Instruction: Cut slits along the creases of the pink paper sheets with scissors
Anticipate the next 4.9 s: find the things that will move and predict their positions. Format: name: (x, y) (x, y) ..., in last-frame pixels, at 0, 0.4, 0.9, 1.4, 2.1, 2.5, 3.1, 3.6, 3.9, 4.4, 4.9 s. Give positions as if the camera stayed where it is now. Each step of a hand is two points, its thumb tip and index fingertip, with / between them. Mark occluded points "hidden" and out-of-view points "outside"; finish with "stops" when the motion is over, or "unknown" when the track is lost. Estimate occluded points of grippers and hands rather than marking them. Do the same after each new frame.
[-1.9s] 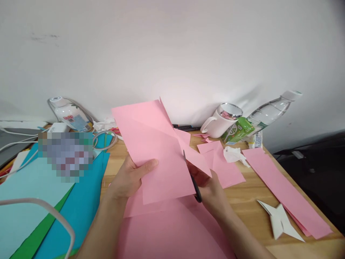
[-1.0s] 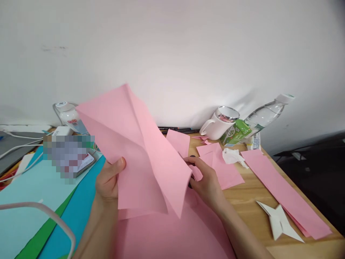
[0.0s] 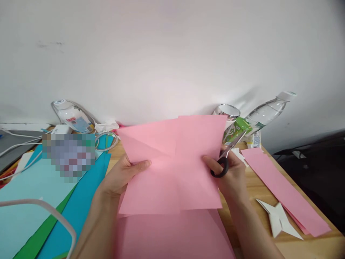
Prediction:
black-handled scissors: (224, 158) (193, 180) (184, 184) (189, 180) (189, 180) (189, 180) (189, 181) (189, 181) (188, 180) (189, 177) (189, 176)
creased pink paper sheet with slits: (176, 163) (160, 141) (165, 142) (173, 144) (173, 144) (174, 144) (174, 145) (174, 146) (167, 149) (168, 152) (167, 152)
left hand: (151, 159)/(153, 150) (141, 148)/(136, 134) (143, 150)/(137, 135) (151, 155)/(149, 144) (152, 156)/(151, 145) (152, 156)/(152, 146) (152, 156)/(152, 147) (153, 156)/(153, 148) (153, 156)/(153, 148) (155, 159)/(158, 151) (156, 159)/(157, 152)
right hand: (205, 156)/(212, 155) (185, 192)/(185, 176) (175, 196)/(174, 188) (175, 194)/(172, 178) (173, 197)/(174, 180) (173, 196)/(174, 180) (174, 196)/(173, 180) (176, 192)/(173, 182) (174, 192)/(174, 181) (171, 193)/(175, 180) (172, 194)/(175, 180)

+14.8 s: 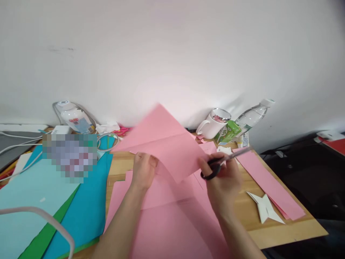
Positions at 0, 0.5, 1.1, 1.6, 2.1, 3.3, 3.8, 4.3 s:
black-handled scissors: (219, 162) (212, 149) (199, 145) (189, 142) (171, 193) (201, 148) (188, 161) (187, 167)
creased pink paper sheet with slits: (163, 142) (170, 148) (194, 137) (163, 150) stops
creased pink paper sheet: hidden hidden hidden hidden hidden (174, 156) (167, 154) (176, 155)
left hand: (152, 144)/(156, 147) (171, 154)/(168, 149) (175, 159)/(167, 141) (136, 152)/(127, 146) (134, 151)/(129, 146) (157, 146)/(164, 148) (162, 146)/(163, 141) (183, 166)/(168, 138)
right hand: (199, 161)/(209, 159) (199, 154)/(205, 148) (201, 142)/(202, 136) (186, 146)/(188, 139) (178, 199)/(166, 194) (190, 145)/(199, 146) (180, 166)/(180, 153) (185, 178)/(172, 152)

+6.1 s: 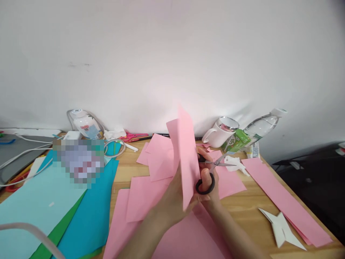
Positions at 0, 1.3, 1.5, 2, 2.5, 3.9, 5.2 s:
black-handled scissors: (210, 169) (217, 164) (216, 162) (179, 194) (178, 192) (178, 184) (178, 184)
creased pink paper sheet: (185, 155) (176, 133) (175, 133) (151, 128) hidden (160, 136) (163, 138)
right hand: (205, 165)/(199, 150) (203, 159)/(209, 153) (203, 157)/(208, 152) (167, 209)/(171, 192) (167, 213)/(169, 192) (166, 194)/(172, 179) (165, 198)/(173, 178)

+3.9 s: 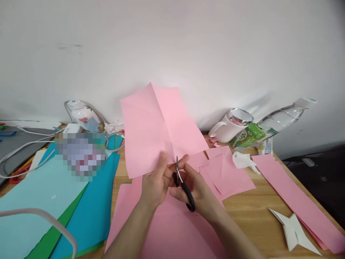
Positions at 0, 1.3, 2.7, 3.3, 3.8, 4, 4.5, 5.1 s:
creased pink paper sheet: (163, 129) (165, 132) stops
left hand: (165, 149)/(174, 145) (167, 149)/(181, 148) (162, 149)/(184, 152) (163, 148)/(180, 147) (163, 147)/(182, 148) (162, 148)/(182, 148) (164, 149)/(179, 148) (166, 150)/(189, 153)
right hand: (168, 194)/(175, 177) (167, 199)/(176, 176) (168, 198)/(175, 177) (168, 198)/(176, 177) (168, 197)/(176, 177) (168, 197)/(176, 178) (168, 197)/(176, 178) (167, 197)/(173, 170)

